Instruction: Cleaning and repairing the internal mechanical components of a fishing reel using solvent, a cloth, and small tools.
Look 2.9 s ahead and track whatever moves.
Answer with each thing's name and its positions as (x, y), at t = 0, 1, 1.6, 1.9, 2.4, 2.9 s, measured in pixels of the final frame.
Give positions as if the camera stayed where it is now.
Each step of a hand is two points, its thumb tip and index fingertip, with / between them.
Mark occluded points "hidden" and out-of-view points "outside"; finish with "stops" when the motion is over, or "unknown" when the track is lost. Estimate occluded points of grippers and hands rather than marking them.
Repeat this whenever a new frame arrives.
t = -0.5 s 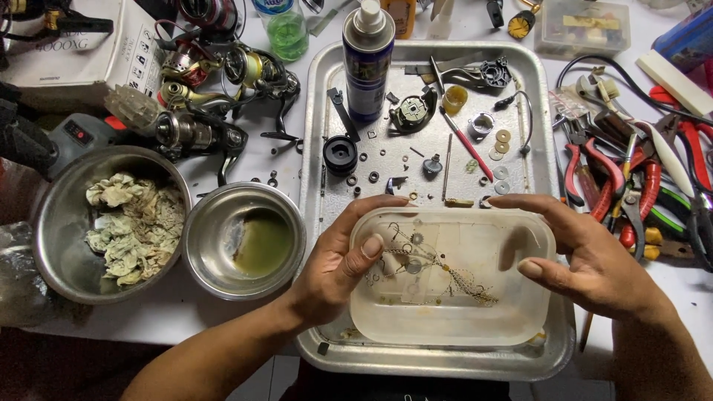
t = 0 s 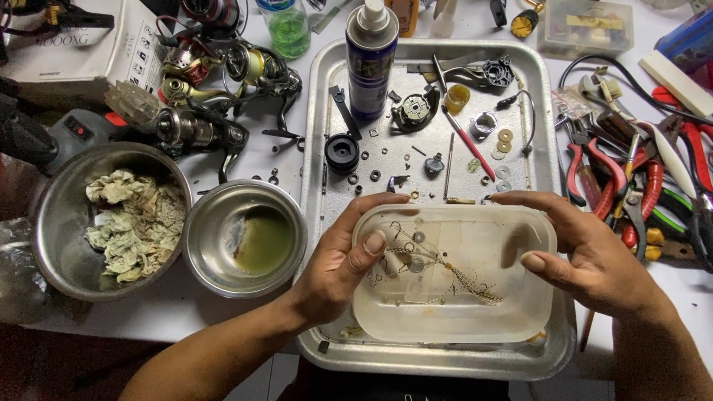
translucent plastic container of small springs and parts: (453, 273) (448, 291) (459, 292) (457, 289) (462, 292) (462, 294)
left hand: (380, 238)/(403, 199) (389, 245)/(414, 214) (392, 243)/(416, 216) stops
right hand: (527, 257)/(500, 201) (447, 277)/(430, 260) (501, 230)/(503, 250) (502, 240)/(496, 262) (498, 283)/(501, 290) (529, 229)/(524, 260)

